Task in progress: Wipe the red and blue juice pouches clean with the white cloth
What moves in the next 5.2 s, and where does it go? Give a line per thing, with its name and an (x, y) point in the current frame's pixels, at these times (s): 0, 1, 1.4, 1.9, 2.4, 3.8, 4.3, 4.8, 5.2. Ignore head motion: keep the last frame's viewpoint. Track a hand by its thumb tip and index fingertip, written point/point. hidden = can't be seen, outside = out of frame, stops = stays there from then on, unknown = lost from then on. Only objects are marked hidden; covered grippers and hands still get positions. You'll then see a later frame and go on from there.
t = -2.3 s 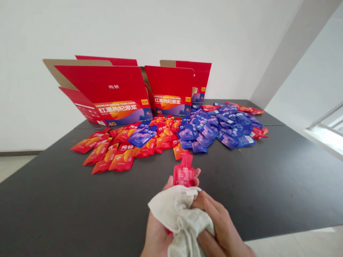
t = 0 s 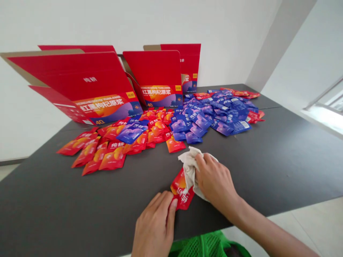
white cloth: (192, 170) (206, 171) (220, 163) (227, 169) (227, 169) (193, 159) (173, 199) (212, 181) (204, 182)
red juice pouch: (182, 188) (129, 129) (134, 129) stops
red juice pouch: (256, 116) (256, 116) (256, 116) (256, 114) (257, 112) hidden hidden (121, 135) (120, 141)
left hand: (174, 204)/(176, 211) (101, 117)/(109, 122) (122, 135)/(120, 125) (163, 128)/(163, 125) (164, 132)/(165, 128) unknown
right hand: (196, 178)/(191, 175) (211, 165)/(210, 165) (223, 162)/(222, 159) unknown

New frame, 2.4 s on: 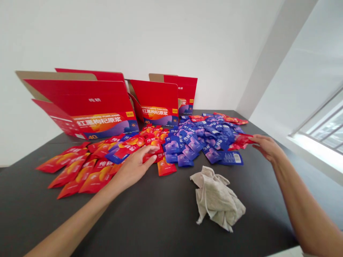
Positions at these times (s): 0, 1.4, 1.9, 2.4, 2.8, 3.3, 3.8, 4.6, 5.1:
white cloth: (217, 198) (183, 187) (158, 234) (201, 213) (193, 214) (199, 213) (198, 198) (179, 193) (161, 218)
red juice pouch: (245, 140) hidden hidden (115, 154) (112, 160) stops
blue juice pouch: hidden hidden hidden (171, 159) (170, 159) (170, 159) (170, 216) (167, 219) (181, 196)
right hand: (252, 134)/(251, 136) (186, 202)/(183, 191) (168, 251)/(166, 221) (209, 208)/(204, 201) (199, 209)/(196, 202) (206, 208)/(201, 201) (203, 196)/(200, 193) (178, 206)/(179, 195) (170, 214)/(172, 202)

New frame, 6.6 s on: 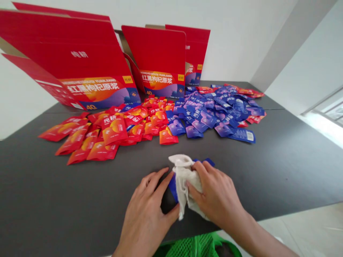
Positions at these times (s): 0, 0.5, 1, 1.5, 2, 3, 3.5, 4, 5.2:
white cloth: (186, 184) (198, 172) (172, 187) (193, 173) (222, 152) (187, 143) (184, 146) (188, 146) hidden
blue juice pouch: (176, 186) (181, 184) (198, 170) (179, 185) (186, 163) (179, 145) (177, 147) (178, 147) (135, 106)
left hand: (173, 200)/(176, 176) (175, 200)/(175, 175) (177, 202)/(177, 179) (177, 200)/(175, 176) (176, 176)/(177, 159) (180, 155)/(183, 140) (181, 155)/(184, 141) (182, 156)/(183, 141) (162, 111)/(161, 101)
right hand: (193, 181)/(194, 172) (197, 179)/(199, 172) (186, 184)/(188, 175) (197, 173)/(199, 167) (219, 149)/(214, 143) (191, 142)/(192, 136) (190, 144)/(193, 138) (192, 146)/(194, 139) unknown

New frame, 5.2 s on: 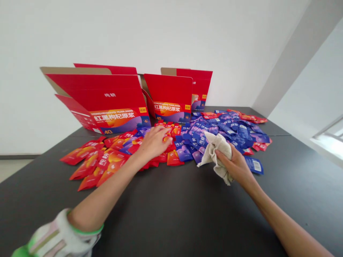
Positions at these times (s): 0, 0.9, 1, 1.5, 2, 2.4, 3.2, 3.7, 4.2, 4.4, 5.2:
white cloth: hidden (211, 165) (213, 163) (213, 165) (174, 226) (178, 219) (172, 238) (195, 200) (201, 177) (199, 173) (204, 163)
blue juice pouch: hidden (187, 140) (188, 138) (182, 200) outside (170, 246) (190, 207) (180, 226) (183, 189) (182, 183) (186, 199)
left hand: (170, 139)/(170, 129) (190, 140)/(191, 136) (187, 133)/(189, 131) (157, 203)/(174, 189) (162, 244)/(168, 224) (163, 245)/(167, 227) (165, 243)/(168, 227) (168, 235)/(170, 221) (184, 194)/(186, 176) (185, 195)/(189, 174) (192, 185)/(186, 171)

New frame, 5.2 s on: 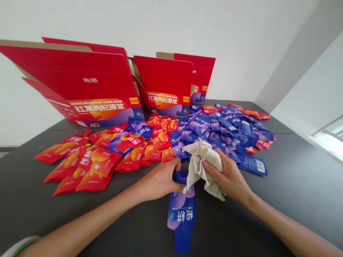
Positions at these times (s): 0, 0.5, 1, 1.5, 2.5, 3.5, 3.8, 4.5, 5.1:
white cloth: (204, 166) (196, 183) (194, 184) (194, 188) (194, 189) (219, 163) (215, 178) (205, 196) (225, 174)
blue juice pouch: (182, 207) (173, 189) (183, 202) (186, 207) (185, 205) (169, 135) stops
blue juice pouch: hidden hidden hidden hidden hidden hidden (196, 128) (203, 131) (189, 182)
left hand: (189, 190)/(182, 173) (173, 181)/(173, 179) (175, 192)/(172, 204) (177, 200)/(175, 205) (177, 199)/(175, 204) (162, 135)/(162, 135) (184, 133)/(186, 125) (203, 130)/(201, 127) (184, 174)/(182, 172)
right hand: (205, 164)/(206, 163) (199, 177)/(201, 176) (194, 188)/(196, 178) (196, 190)/(198, 179) (196, 193)/(196, 180) (221, 157)/(222, 157) (215, 172)/(217, 171) (207, 193)/(206, 184) (225, 174)/(221, 169)

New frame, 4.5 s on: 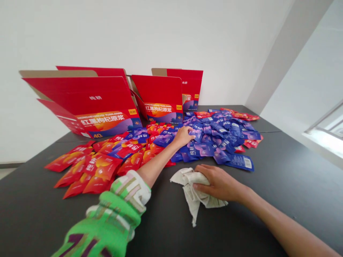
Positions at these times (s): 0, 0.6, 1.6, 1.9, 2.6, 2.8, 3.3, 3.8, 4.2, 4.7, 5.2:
white cloth: (196, 191) (209, 169) (177, 211) (183, 197) (184, 171) (183, 174) (187, 174) (176, 183) (177, 183) (182, 179) (196, 174)
blue juice pouch: (195, 134) (180, 178) (165, 205) (179, 214) (177, 183) (176, 183) (177, 184) (175, 184) (174, 183) (172, 183) (180, 181)
left hand: (195, 133)/(194, 131) (176, 171)/(175, 171) (170, 202)/(170, 208) (172, 198)/(169, 206) (173, 172)/(171, 178) (174, 173)/(171, 178) (174, 174)/(171, 178) (172, 175)/(171, 178) (172, 176)/(171, 179) (173, 172)/(172, 175) (176, 171)/(172, 176)
right hand: (197, 188)/(197, 180) (207, 167)/(206, 165) (188, 205)/(188, 194) (188, 193)/(190, 182) (187, 171)/(189, 163) (187, 174)/(188, 165) (187, 175)/(189, 167) (184, 180)/(185, 169) (183, 180)/(184, 170) (186, 176)/(186, 165) (192, 174)/(193, 166)

